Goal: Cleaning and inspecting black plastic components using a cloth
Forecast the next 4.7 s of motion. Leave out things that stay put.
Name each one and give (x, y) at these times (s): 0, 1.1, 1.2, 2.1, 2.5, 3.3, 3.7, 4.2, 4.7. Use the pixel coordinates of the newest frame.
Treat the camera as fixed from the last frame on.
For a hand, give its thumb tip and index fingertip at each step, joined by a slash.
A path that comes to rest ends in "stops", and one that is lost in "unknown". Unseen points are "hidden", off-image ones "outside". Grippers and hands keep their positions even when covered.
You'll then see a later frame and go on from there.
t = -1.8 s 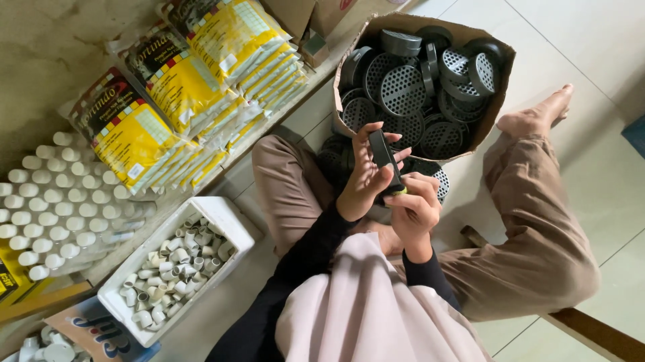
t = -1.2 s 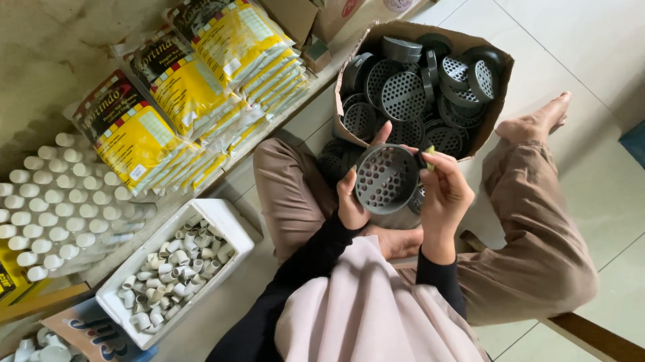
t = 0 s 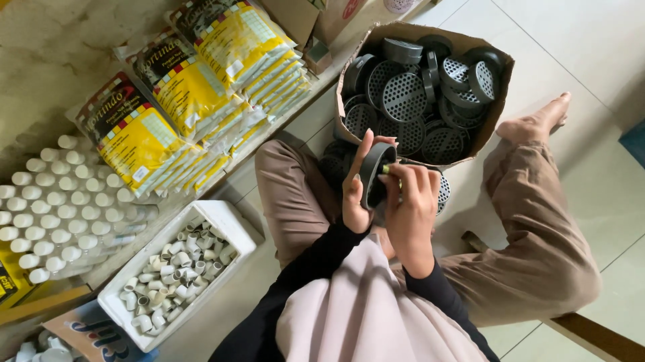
black perforated round strainer: (376, 174) (357, 171) (358, 172) (386, 192) stops
green and black cloth: (388, 176) (355, 214) (355, 215) (394, 193) (395, 194) (404, 168) (398, 171) (400, 181) (427, 154)
black perforated round strainer: (404, 97) (404, 97) (404, 97) (405, 102) (401, 111) (369, 183) (390, 180) (397, 172) (384, 166)
left hand: (349, 181)/(365, 133) (342, 163)/(338, 144) (341, 163)/(339, 145) (401, 130)/(415, 78) (408, 141)/(401, 91) (367, 202)/(382, 185) (358, 196)/(390, 167) (338, 189)/(394, 164) (383, 159)/(396, 151)
right hand: (384, 173)/(389, 170) (355, 185)/(370, 175) (359, 188)/(374, 179) (401, 205)/(418, 174) (416, 201)/(422, 186) (408, 199)/(388, 178) (423, 172)/(417, 161) (437, 166)/(429, 155) (431, 160)/(420, 143)

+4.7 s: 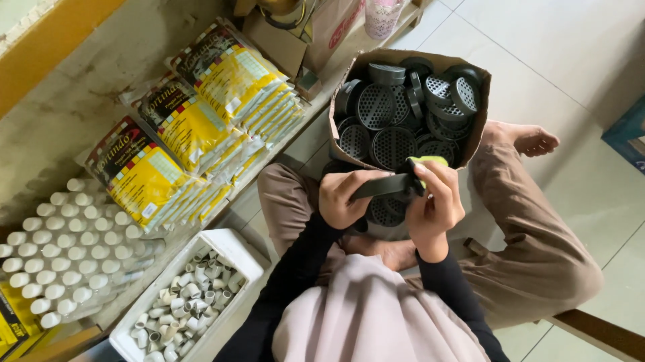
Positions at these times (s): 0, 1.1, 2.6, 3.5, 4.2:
green and black cloth: (423, 171) (398, 189) (367, 177) (370, 170) (376, 152)
black perforated round strainer: (384, 186) (389, 173) (355, 164) (367, 174) (362, 181)
left hand: (382, 179)/(394, 171) (359, 158)/(360, 154) (319, 172)/(339, 119) (331, 177)/(364, 128) (328, 178)/(361, 126)
right hand: (427, 176)/(416, 162) (407, 185)/(429, 177) (361, 215)/(353, 187) (364, 186)/(350, 170) (376, 170)/(365, 150)

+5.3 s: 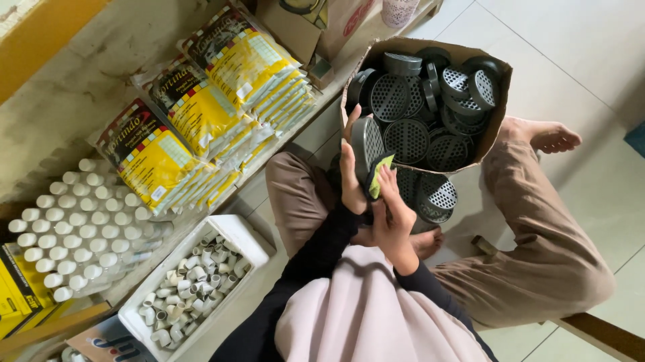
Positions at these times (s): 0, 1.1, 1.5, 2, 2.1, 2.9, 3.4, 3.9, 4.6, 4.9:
green and black cloth: (381, 175) (399, 153) (368, 181) (387, 150) (376, 168) (383, 170) (371, 196) (373, 213) (395, 173) (393, 172)
black perforated round strainer: (367, 153) (395, 151) (374, 150) (380, 148) (376, 148) (383, 153) (395, 163) (377, 167) (381, 179) (373, 169)
left hand: (342, 146)/(353, 110) (355, 160)/(364, 145) (326, 149)/(350, 122) (346, 170)/(339, 153) (348, 171)/(341, 153) (353, 174)/(351, 153) (354, 156)/(375, 131) (341, 175)/(358, 123) (361, 162)/(393, 136) (356, 147)/(374, 121)
right hand: (375, 196)/(377, 175) (369, 179)/(371, 146) (349, 220)/(353, 179) (363, 176)/(390, 136) (355, 191)/(380, 153) (359, 195)/(389, 153) (370, 201)/(369, 193) (371, 213)/(378, 199) (374, 215)/(365, 175) (366, 213)/(364, 201)

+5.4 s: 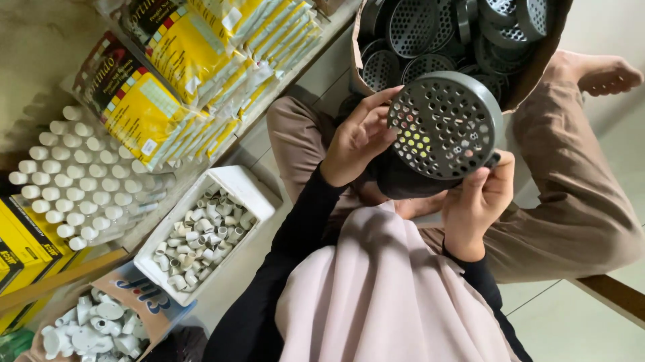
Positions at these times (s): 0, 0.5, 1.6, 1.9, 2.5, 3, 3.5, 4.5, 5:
green and black cloth: (413, 173) (408, 195) (440, 178) (427, 174) (448, 178) (464, 147) (478, 147) (455, 174) (442, 158)
black perforated round strainer: (442, 126) (397, 162) (412, 152) stops
black perforated round strainer: (427, 68) (427, 68) (427, 68) (449, 79) (474, 121) (460, 259) (444, 210) (425, 265) (418, 184)
left hand: (397, 135)/(395, 87) (378, 161)/(373, 142) (447, 75)/(455, 62) (433, 72)/(443, 66) (438, 100)/(463, 84) (421, 161)/(453, 153) (409, 158)/(415, 149) (406, 176)/(407, 169) (384, 142)/(374, 107)
right hand: (491, 169)/(482, 161) (413, 182)/(417, 179) (451, 194)/(457, 167) (435, 189)/(446, 155) (475, 173)/(477, 162) (478, 156)/(478, 138) (468, 162)/(470, 159) (463, 175)/(465, 157) (445, 161)/(457, 146)

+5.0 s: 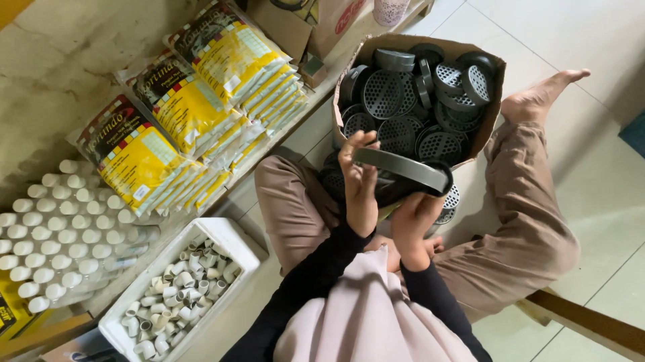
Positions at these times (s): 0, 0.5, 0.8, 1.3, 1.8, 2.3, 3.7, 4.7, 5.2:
green and black cloth: (423, 186) (429, 195) (420, 188) (390, 162) (376, 188) (364, 200) (388, 201) (380, 192) (368, 195)
black perforated round strainer: (401, 172) (394, 170) (377, 177) (373, 158) (378, 163) (361, 171) (376, 179) (351, 166) (357, 174)
left hand: (369, 164)/(359, 137) (365, 205)/(346, 122) (326, 171)/(349, 115) (329, 180)/(341, 121) (336, 167)/(353, 120) (324, 181)/(342, 124) (317, 183)/(355, 178) (307, 157)/(332, 121) (321, 176)/(345, 130)
right hand: (426, 189)/(434, 175) (415, 197)/(434, 186) (413, 198)/(419, 175) (358, 236)/(347, 158) (334, 261)/(331, 182) (340, 254)/(367, 178) (419, 180)/(407, 160) (399, 191)/(408, 196) (375, 175)/(363, 169)

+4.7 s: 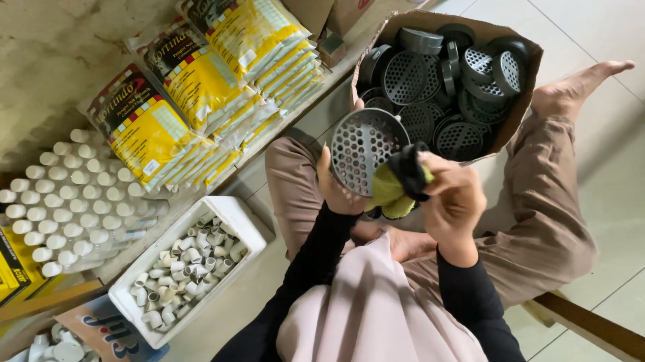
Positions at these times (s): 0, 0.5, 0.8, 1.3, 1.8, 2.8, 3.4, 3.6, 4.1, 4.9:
green and black cloth: (399, 183) (386, 185) (380, 196) (378, 198) (391, 197) (381, 240) (395, 229) (399, 224) (389, 218) (396, 224)
black perforated round strainer: (369, 153) (374, 162) (392, 167) (391, 170) (385, 167) (395, 176) (411, 176) stops
left hand: (324, 140)/(352, 103) (336, 162)/(365, 114) (345, 168)/(374, 125) (368, 178)/(392, 133) (355, 164)/(379, 116) (386, 173)/(385, 145) (394, 177)/(399, 164) (404, 163)/(420, 160) (403, 128)/(403, 125) (412, 106)/(417, 95)
right hand: (420, 184)/(429, 189) (395, 164)/(383, 158) (379, 175)/(368, 175) (381, 189)/(370, 194) (390, 192)/(384, 193) (392, 215)/(391, 202) (419, 201)/(430, 191) (422, 199)/(427, 190) (415, 203)/(414, 194) (424, 226)/(415, 215)

